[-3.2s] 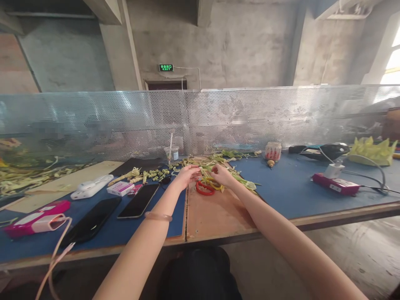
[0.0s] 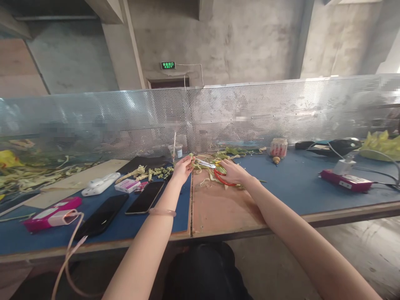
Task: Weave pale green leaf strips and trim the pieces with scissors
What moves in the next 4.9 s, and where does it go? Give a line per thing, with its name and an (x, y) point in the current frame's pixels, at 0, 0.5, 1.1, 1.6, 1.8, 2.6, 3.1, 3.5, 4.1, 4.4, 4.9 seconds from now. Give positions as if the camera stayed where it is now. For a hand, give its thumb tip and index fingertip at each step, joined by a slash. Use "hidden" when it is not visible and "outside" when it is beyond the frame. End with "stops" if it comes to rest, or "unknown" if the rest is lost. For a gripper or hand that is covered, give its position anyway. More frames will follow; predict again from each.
scissors with red and yellow handles: (216, 169) (216, 170) (215, 170) (215, 170) (215, 170) (215, 170) (215, 170) (214, 170) (214, 170) (215, 169) (245, 154)
right hand: (217, 174)/(219, 168) (215, 175)/(219, 171) (215, 176)/(220, 172) (215, 175)/(221, 171) (215, 175)/(220, 171) (214, 175)/(220, 171) (214, 176)/(220, 170) (214, 176)/(219, 170) (214, 176)/(219, 170) (214, 174)/(219, 169) (232, 156)/(239, 147)

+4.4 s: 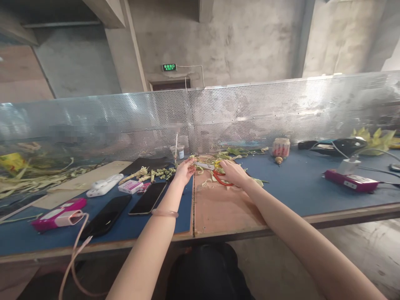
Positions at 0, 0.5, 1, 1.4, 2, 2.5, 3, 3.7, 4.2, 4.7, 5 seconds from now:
scissors with red and yellow handles: (216, 170) (247, 154) (219, 167) stops
right hand: (215, 175)/(221, 169) (233, 156)/(240, 147) (219, 172)/(221, 163) (217, 175)/(220, 167) (217, 175)/(221, 168) (217, 175)/(221, 168) (217, 175)/(220, 167) (216, 175)/(220, 170) (217, 171)/(221, 166) (219, 171)/(224, 165) (216, 174)/(221, 167)

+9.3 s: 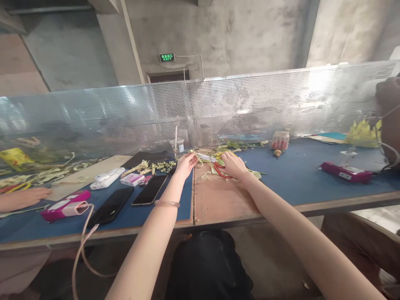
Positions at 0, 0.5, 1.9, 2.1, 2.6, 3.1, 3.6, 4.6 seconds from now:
scissors with red and yellow handles: (217, 162) (217, 162) (231, 147) (222, 157) (216, 162) (217, 161) (217, 162) (223, 154)
right hand: (217, 166)/(222, 160) (217, 166)/(221, 160) (228, 153)/(233, 146) (220, 161)/(225, 155) (215, 166)/(220, 160) (216, 165)/(221, 160) (216, 165)/(221, 160) (220, 159)/(225, 152)

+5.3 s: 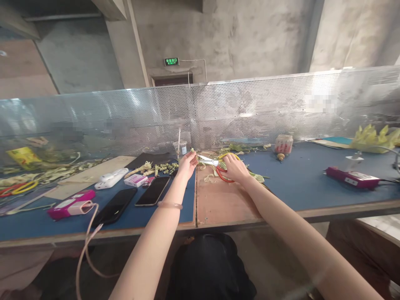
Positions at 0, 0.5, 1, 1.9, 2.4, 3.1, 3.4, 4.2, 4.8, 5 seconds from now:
scissors with red and yellow handles: (219, 165) (219, 164) (220, 164) (218, 166) (219, 166) (229, 158) (222, 161) (219, 165) stops
right hand: (218, 169)/(223, 162) (218, 169)/(223, 162) (219, 168)/(223, 161) (218, 169)/(222, 163) (218, 169)/(222, 163) (223, 163)/(229, 154) (221, 166)/(224, 158) (218, 168)/(224, 162) stops

